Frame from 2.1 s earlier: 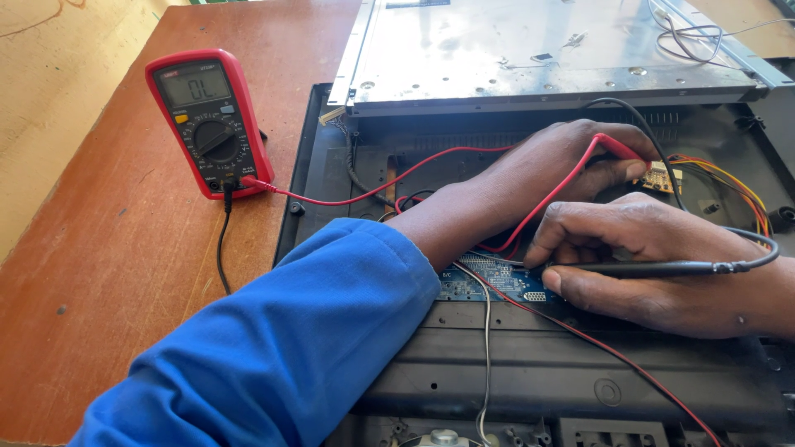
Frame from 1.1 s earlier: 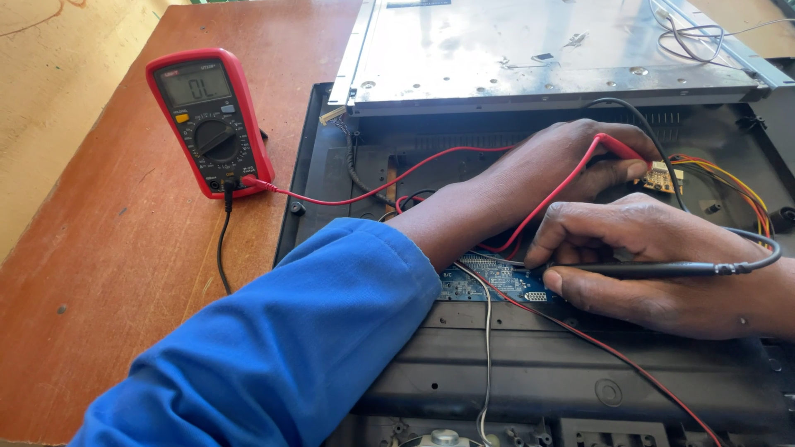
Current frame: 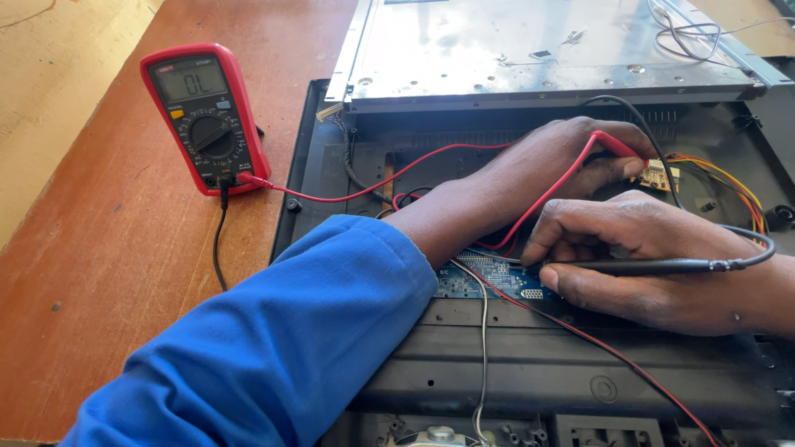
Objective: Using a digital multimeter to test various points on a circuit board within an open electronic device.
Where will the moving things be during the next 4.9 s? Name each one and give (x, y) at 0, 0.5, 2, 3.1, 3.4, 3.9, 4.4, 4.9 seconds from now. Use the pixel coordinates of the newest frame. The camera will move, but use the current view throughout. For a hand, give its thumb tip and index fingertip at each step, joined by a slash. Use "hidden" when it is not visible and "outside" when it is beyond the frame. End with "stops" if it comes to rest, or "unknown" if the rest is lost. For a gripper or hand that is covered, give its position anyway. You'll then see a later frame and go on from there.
red multimeter probe: (616, 147) (617, 146) (616, 146) (605, 121) (597, 106) (588, 78) (478, 178) (460, 177)
black multimeter probe: (624, 267) (623, 266) (622, 268) (737, 162) (774, 115) (717, 173) (648, 219) (618, 258)
left hand: (648, 165)/(654, 169) (648, 166)/(654, 167) (649, 167)/(654, 168) (642, 144)/(651, 158) (642, 124)/(644, 145) (641, 109)/(602, 146) (514, 219)/(509, 223) (493, 218)/(489, 221)
right hand: (542, 277)/(540, 283) (542, 276)/(539, 283) (541, 276)/(539, 281) (639, 191)/(624, 191) (660, 154)/(653, 162) (620, 211)/(613, 206) (607, 249)/(550, 236) (596, 285)/(522, 265)

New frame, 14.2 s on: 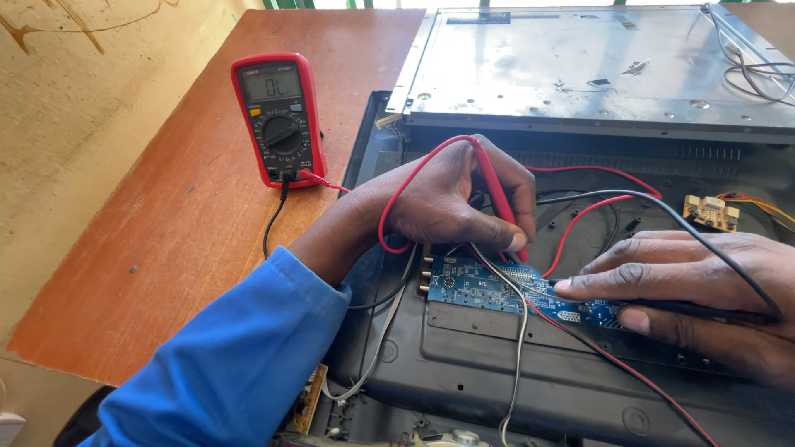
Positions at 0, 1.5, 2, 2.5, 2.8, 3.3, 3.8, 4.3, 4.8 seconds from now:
black multimeter probe: (661, 304) (659, 302) (645, 287) (647, 293) stops
right hand: (632, 317)/(553, 290) (629, 316)/(554, 286) (628, 308)/(565, 262) (625, 316)/(555, 272) (626, 317)/(554, 276) stops

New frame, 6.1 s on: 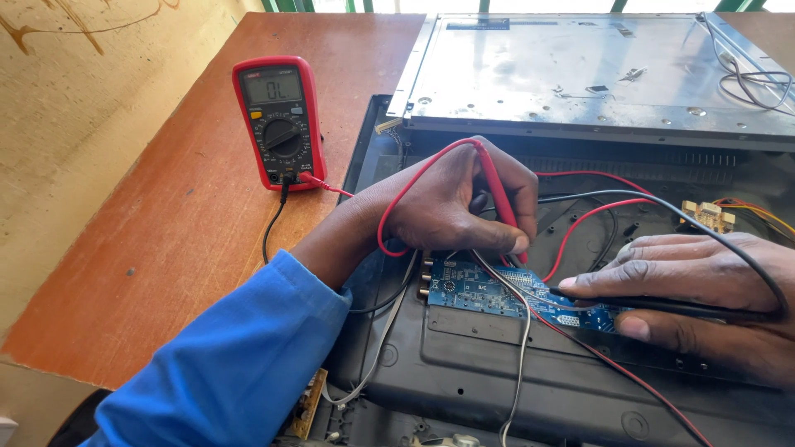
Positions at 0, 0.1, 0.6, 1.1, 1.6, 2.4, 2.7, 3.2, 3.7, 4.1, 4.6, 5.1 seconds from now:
black multimeter probe: (658, 303) (658, 303) (653, 300) (652, 301) (652, 301) (649, 309) (648, 308) (647, 307) (645, 305) (647, 303) (649, 302) (645, 313)
right hand: (628, 325)/(557, 287) (628, 323)/(556, 285) (627, 321)/(554, 284) (629, 321)/(555, 284) (627, 318)/(554, 282) (621, 321)/(552, 284) (621, 322)/(551, 284) (619, 322)/(550, 286) (616, 319)/(550, 286) (613, 317)/(551, 288) (606, 308)/(551, 286) (583, 313)/(563, 289)

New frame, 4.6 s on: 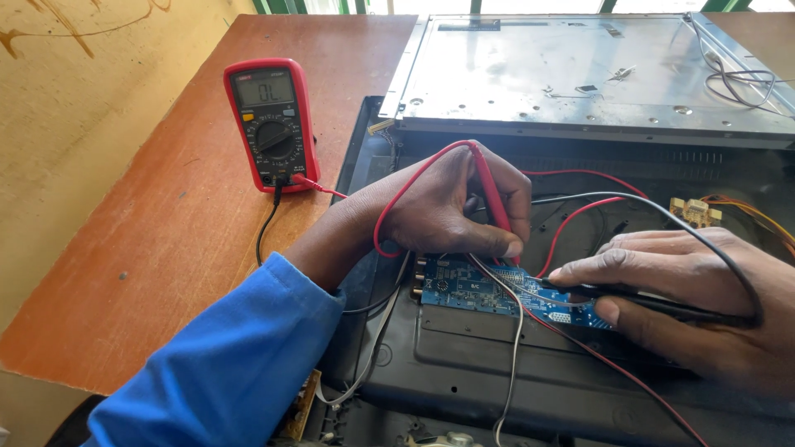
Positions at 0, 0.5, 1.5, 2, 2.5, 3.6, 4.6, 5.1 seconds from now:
black multimeter probe: (638, 298) (635, 309) (636, 315) (630, 304) (622, 265) (620, 278) (618, 271) (619, 270)
left hand: (525, 257)/(519, 251) (525, 257)/(520, 252) (527, 260)/(521, 252) (527, 262)/(519, 252) (524, 263)/(517, 251) (513, 266)/(506, 256) (507, 259)/(503, 254) (510, 259)/(503, 253)
right hand: (596, 305)/(542, 283) (575, 310)/(555, 287) (566, 310)/(547, 290) (560, 298)/(541, 289) (546, 276)/(555, 295) (548, 291)/(531, 281) (543, 283)/(530, 283) (543, 282)/(530, 283)

